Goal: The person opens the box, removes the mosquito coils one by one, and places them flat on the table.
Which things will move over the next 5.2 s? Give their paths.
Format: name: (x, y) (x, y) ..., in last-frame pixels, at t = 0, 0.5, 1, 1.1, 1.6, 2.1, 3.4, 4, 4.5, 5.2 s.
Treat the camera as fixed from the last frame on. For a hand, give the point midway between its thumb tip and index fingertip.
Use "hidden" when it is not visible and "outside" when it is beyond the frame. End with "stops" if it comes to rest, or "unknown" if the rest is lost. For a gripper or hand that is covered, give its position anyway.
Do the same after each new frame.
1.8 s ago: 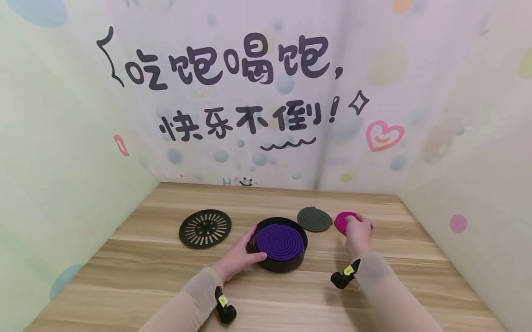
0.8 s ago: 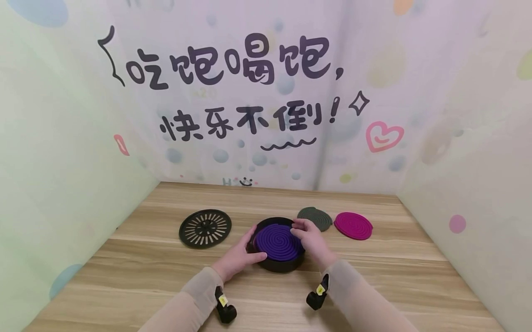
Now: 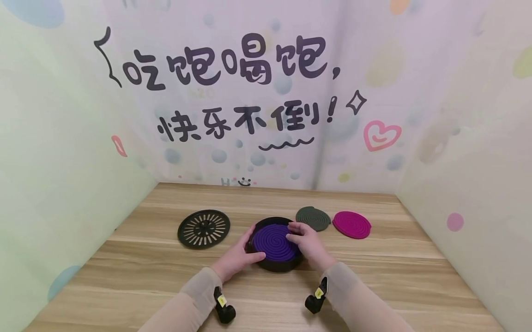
purple mosquito coil: (276, 242) (276, 242) (276, 241) (276, 241) (276, 240) (275, 239) (274, 238) (275, 237) (278, 233) (309, 219)
right hand: (287, 229) (286, 229) (286, 227) (286, 226) (286, 224) (286, 225) (281, 227) (284, 226) (288, 223) (321, 213)

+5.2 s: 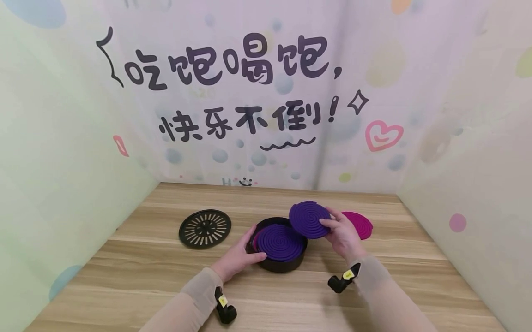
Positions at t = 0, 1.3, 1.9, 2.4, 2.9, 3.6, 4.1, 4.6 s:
purple mosquito coil: (310, 219) (393, 223) (397, 231) stops
right hand: (322, 213) (402, 225) (406, 233) unknown

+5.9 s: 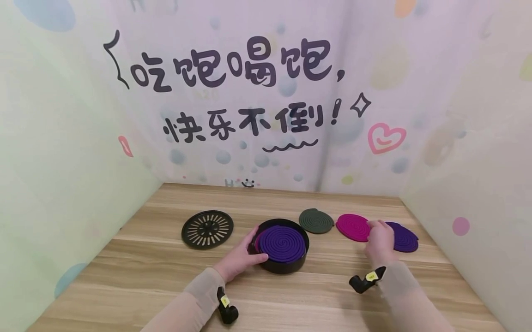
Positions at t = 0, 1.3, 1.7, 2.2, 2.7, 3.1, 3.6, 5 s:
right hand: (368, 219) (297, 226) (292, 229) (291, 230) (290, 229) stops

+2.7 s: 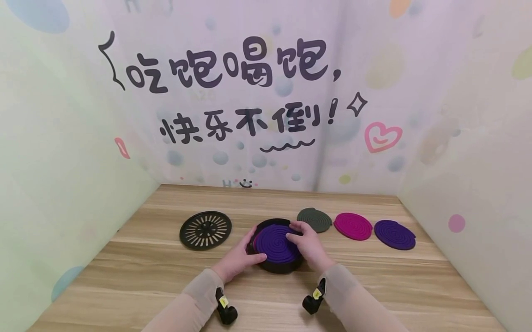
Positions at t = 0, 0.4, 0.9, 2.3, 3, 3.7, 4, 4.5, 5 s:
purple mosquito coil: (278, 243) (277, 243) (277, 241) (277, 240) (277, 239) (278, 238) (279, 236) (297, 227) (322, 230)
right hand: (288, 229) (289, 226) (288, 224) (288, 225) (284, 227) (286, 226) (289, 223) (308, 217) (333, 221)

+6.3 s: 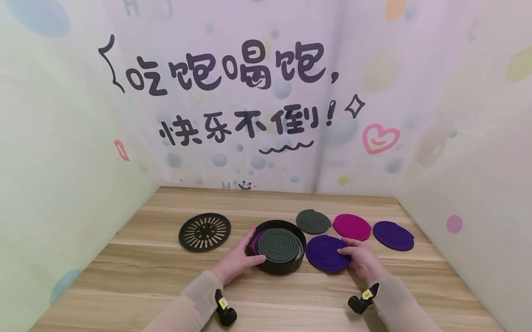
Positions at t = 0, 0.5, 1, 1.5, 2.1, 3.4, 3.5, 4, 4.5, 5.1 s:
right hand: (338, 245) (339, 245) (344, 242) (345, 241) (349, 238) (324, 222) (319, 221) (295, 219) (289, 220) (286, 223)

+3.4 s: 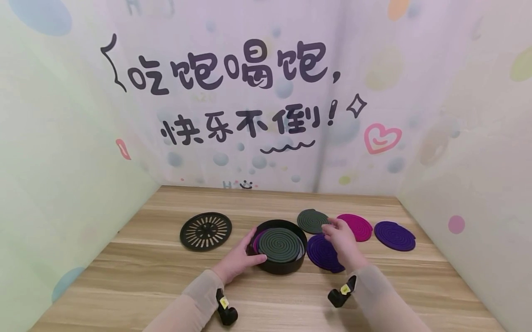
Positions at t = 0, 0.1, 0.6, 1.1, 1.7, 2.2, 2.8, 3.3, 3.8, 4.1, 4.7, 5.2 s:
right hand: (326, 222) (320, 221) (296, 218) (290, 220) (287, 223) (288, 222) (287, 221) (286, 223) (283, 226) stops

